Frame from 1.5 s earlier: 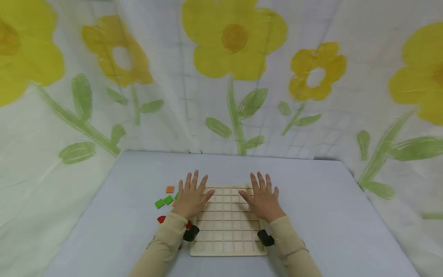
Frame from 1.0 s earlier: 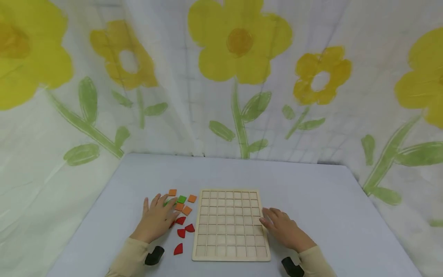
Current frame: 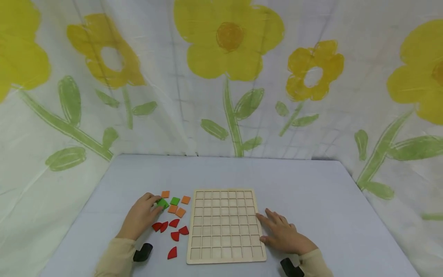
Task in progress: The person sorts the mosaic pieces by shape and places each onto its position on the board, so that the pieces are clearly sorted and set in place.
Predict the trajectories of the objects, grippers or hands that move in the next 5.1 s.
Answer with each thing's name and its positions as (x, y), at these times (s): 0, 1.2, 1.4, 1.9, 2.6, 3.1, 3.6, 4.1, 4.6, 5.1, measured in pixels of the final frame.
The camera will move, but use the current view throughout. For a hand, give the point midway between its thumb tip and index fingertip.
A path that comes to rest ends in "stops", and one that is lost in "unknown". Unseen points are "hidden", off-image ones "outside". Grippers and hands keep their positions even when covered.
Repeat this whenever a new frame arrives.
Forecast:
green square tile: (161, 203) (199, 202) stops
green square tile: (166, 205) (166, 205) (166, 205) (165, 205) (163, 205) (164, 201) (194, 197) (204, 203) stops
left hand: (160, 205) (198, 203) (197, 203) (181, 200) (162, 207) (163, 203) (193, 199) (205, 204) (207, 204) (198, 195)

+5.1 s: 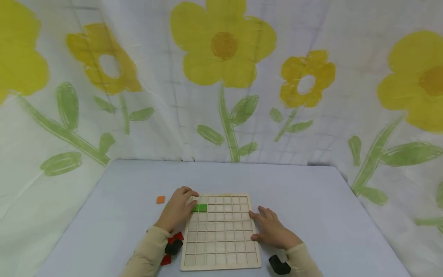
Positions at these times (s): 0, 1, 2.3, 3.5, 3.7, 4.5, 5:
orange square tile: (161, 199) (161, 201) (210, 207) stops
left hand: (194, 200) (160, 201) (209, 212) (179, 199) (170, 203) (163, 206) (167, 204)

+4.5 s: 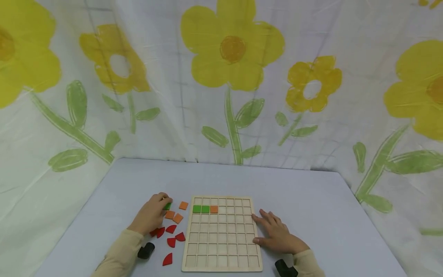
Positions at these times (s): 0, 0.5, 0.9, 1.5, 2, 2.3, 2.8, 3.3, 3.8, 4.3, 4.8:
green square tile: (167, 206) (170, 204) (194, 205) (221, 209) stops
orange square tile: (170, 215) (170, 215) (170, 215) (170, 215) (170, 215) (170, 215) (170, 215) (171, 215) (170, 215) (190, 206) (221, 207)
left hand: (166, 207) (170, 205) (194, 206) (220, 212) (222, 212) (223, 213) (204, 207) (172, 213) (170, 217) (190, 207) (220, 208)

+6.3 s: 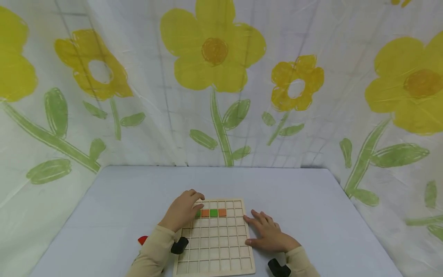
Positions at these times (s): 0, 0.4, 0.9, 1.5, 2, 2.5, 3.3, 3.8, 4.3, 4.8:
orange square tile: hidden (175, 209) (174, 210) (177, 208) (179, 196) (174, 213) (210, 206) (230, 210) stops
left hand: (201, 204) (175, 208) (174, 211) (174, 208) (177, 199) (174, 213) (210, 206) (231, 213) (231, 214) (178, 220)

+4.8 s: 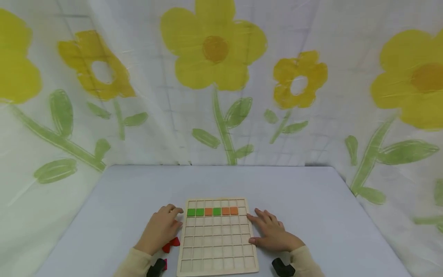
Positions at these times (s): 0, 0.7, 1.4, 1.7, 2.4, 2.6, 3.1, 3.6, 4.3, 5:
orange square tile: (173, 222) (173, 219) (231, 207) (240, 209) stops
red quarter-circle tile: (146, 238) (146, 238) (146, 238) (146, 238) (146, 238) (146, 238) (146, 238) (146, 238) (148, 232) (151, 224)
left hand: (180, 219) (177, 218) (230, 211) (239, 212) (243, 213) (241, 214) (188, 219) (149, 238) (148, 236) (150, 229)

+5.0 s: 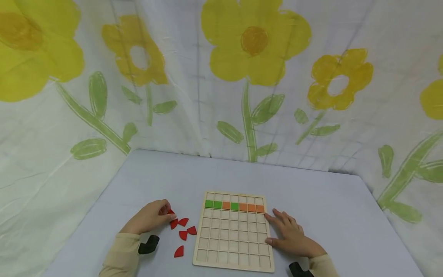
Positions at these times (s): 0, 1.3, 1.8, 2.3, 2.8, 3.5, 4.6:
red quarter-circle tile: (170, 212) (209, 213) stops
left hand: (169, 217) (210, 213) (210, 214) (209, 214) (208, 213) (173, 217) (168, 222)

